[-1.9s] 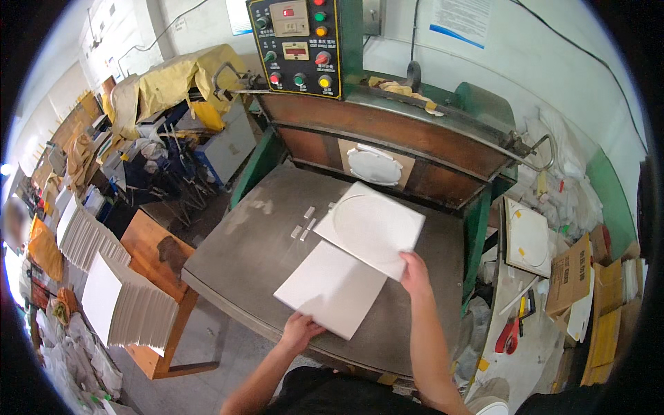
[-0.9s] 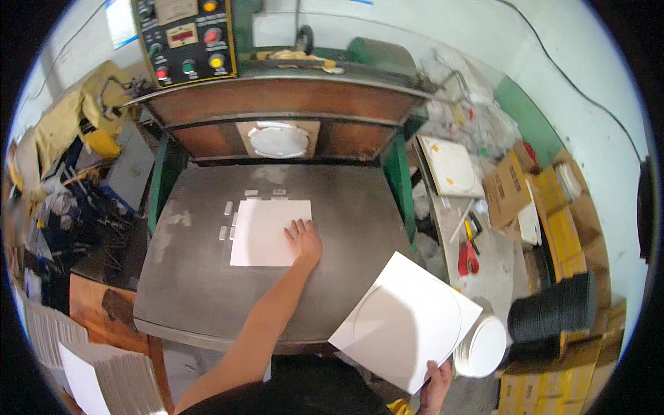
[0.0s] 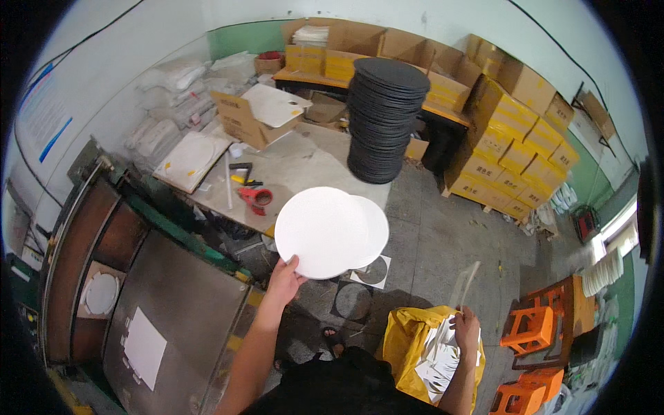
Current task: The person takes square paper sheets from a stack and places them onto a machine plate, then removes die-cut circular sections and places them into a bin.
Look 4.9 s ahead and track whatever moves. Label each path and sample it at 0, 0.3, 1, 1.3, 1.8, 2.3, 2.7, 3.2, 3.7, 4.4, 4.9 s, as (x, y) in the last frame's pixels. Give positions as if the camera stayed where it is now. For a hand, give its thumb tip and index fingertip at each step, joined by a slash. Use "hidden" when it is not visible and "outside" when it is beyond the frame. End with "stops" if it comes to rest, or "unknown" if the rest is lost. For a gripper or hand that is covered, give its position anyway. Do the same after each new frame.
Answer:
white paper sheet: (321, 232) (348, 224) stops
white paper sheet: (144, 348) (144, 348) (144, 348) (144, 348) (144, 348) (144, 348) (144, 348) (146, 344) (148, 296) (216, 308) (245, 322)
white paper sheet: hidden hidden hidden hidden hidden hidden outside (199, 410) (143, 354) (142, 351) (137, 341)
paper offcut with round hole: (466, 286) (487, 327) hidden hidden hidden hidden hidden hidden hidden hidden hidden
left hand: (296, 256)/(299, 249) (327, 236)/(325, 235) (266, 333)/(262, 329) outside unknown
right hand: (459, 314)/(459, 310) (461, 342)/(470, 337) (383, 319)/(383, 322) (336, 311)/(338, 313) (283, 375)/(285, 370) (283, 360)/(288, 358) (167, 387)/(167, 386) (152, 321)/(154, 321) (175, 276)/(174, 272) (255, 312)/(253, 298) (297, 324)/(293, 320)

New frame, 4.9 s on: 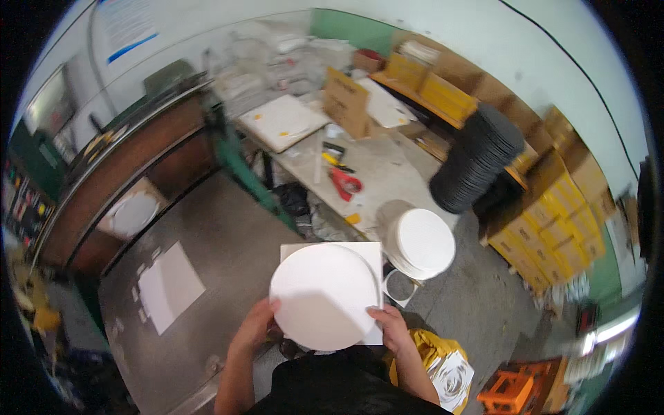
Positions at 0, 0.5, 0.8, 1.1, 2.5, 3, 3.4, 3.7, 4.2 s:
white paper sheet: (324, 297) (424, 243) (422, 242) (426, 241) hidden (420, 231) stops
white paper sheet: (171, 286) (171, 286) (171, 286) (171, 286) (171, 286) (171, 286) (171, 286) (164, 288) (212, 241)
white paper sheet: hidden hidden hidden hidden hidden outside (197, 378) (209, 361) (163, 293)
paper offcut with round hole: hidden (508, 310) (472, 371) (456, 377) hidden hidden hidden hidden hidden
left hand: (277, 299)/(286, 298) (389, 248)/(392, 244) (405, 249)/(400, 247) (410, 248)/(405, 250) unknown
right hand: (371, 311)/(365, 307) (503, 330)/(500, 331) (454, 372)/(458, 373) (414, 358)/(412, 360) (315, 334)/(321, 334) (235, 367)/(230, 363) (178, 246)/(183, 246) (183, 267)/(186, 268) (262, 228)/(256, 225)

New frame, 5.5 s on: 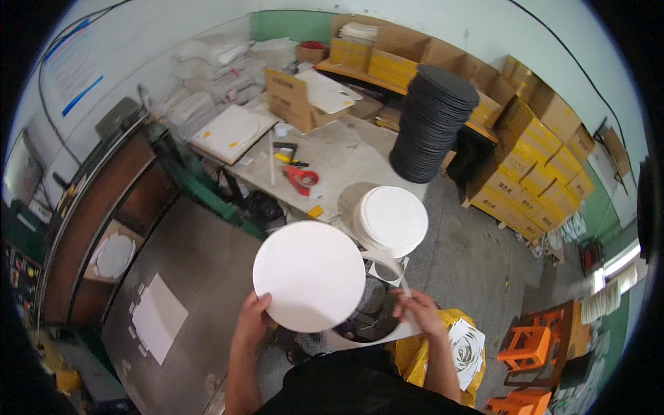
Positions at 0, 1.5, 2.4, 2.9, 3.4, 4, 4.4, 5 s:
white paper sheet: (309, 276) hidden hidden hidden (387, 212) stops
white paper sheet: (159, 316) (159, 316) (159, 316) (159, 316) (159, 316) (153, 311) (208, 262) (254, 302)
white paper sheet: hidden hidden hidden hidden hidden (196, 365) (158, 321) (158, 319)
left hand: (271, 295)/(275, 285) outside unknown
right hand: (403, 298)/(394, 298) (343, 302)/(345, 301) (315, 336)/(319, 333) (296, 367)/(298, 361) (186, 325)/(185, 325) (167, 285)/(169, 285) (256, 241)/(253, 237) (314, 295)/(308, 284)

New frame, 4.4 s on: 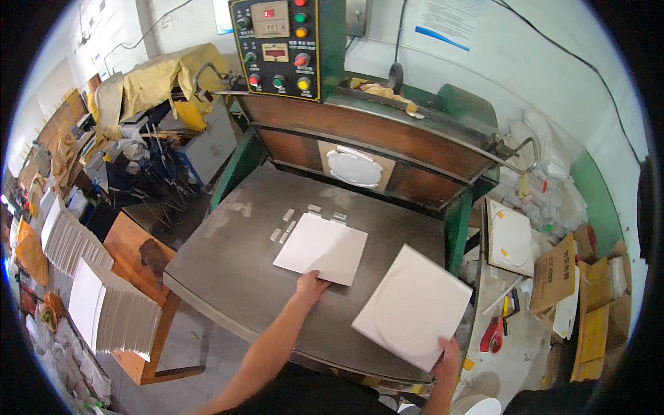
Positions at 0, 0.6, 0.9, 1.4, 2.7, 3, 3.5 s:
white paper sheet: (413, 306) (397, 376) (395, 403) outside hidden hidden hidden
white paper sheet: hidden hidden hidden hidden (89, 307) (87, 310) (92, 328)
left hand: (317, 271)/(322, 269) (362, 266)/(361, 250) (379, 310)/(380, 303) (423, 412)/(434, 407) (188, 347)/(190, 341) (93, 339)/(92, 343) (101, 359)/(103, 356)
right hand: (441, 340)/(441, 331) outside/(418, 406) outside outside unknown

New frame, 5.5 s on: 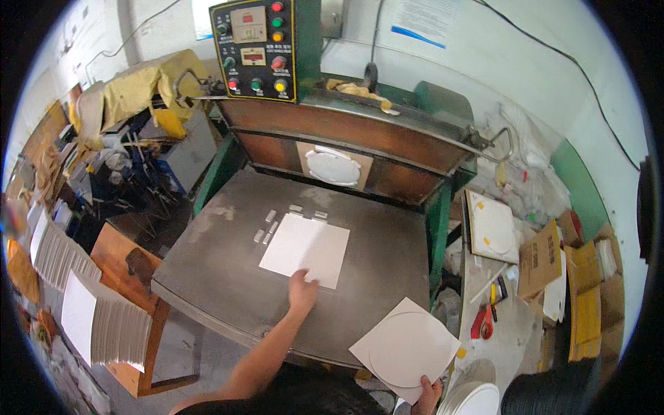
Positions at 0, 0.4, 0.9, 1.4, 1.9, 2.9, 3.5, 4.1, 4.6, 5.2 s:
white paper sheet: (406, 349) (410, 369) (409, 391) (478, 408) (474, 408) hidden hidden (476, 407) stops
white paper sheet: (305, 250) (304, 249) (309, 237) (309, 237) (309, 237) (309, 237) (309, 237) (309, 237) (303, 246) (397, 284)
white paper sheet: hidden hidden hidden hidden hidden (79, 323) (97, 359) (204, 339) (266, 336) (303, 250)
left hand: (315, 281)/(308, 271) (343, 264)/(339, 248) (386, 379)/(391, 377) (462, 402)/(462, 399) (462, 398)/(459, 400) (99, 364)/(89, 359) (91, 388)/(94, 380) (172, 362)/(173, 346) (244, 363)/(245, 352) (294, 276)/(296, 272)
right hand: (423, 384)/(432, 373) (418, 411)/(428, 401) outside unknown

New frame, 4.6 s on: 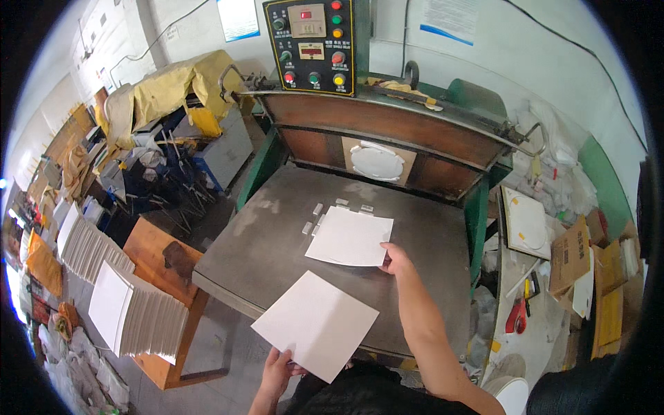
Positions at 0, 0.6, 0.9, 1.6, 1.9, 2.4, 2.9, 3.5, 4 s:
white paper sheet: (351, 238) (443, 274) (451, 332) (459, 383) (484, 403) (501, 408) stops
white paper sheet: (315, 325) (351, 242) stops
left hand: (289, 353)/(290, 341) (341, 267)/(343, 263) (388, 265)/(383, 247) (436, 348)/(436, 355) (465, 383)/(469, 380) (489, 401)/(487, 398) (475, 395)/(474, 389) (120, 354)/(115, 356) (120, 345)/(122, 345)
right hand: (380, 245)/(379, 247) (470, 309)/(468, 300) (464, 368)/(468, 359) outside/(450, 414) outside outside outside (383, 387)/(383, 389) (374, 377)/(375, 377)

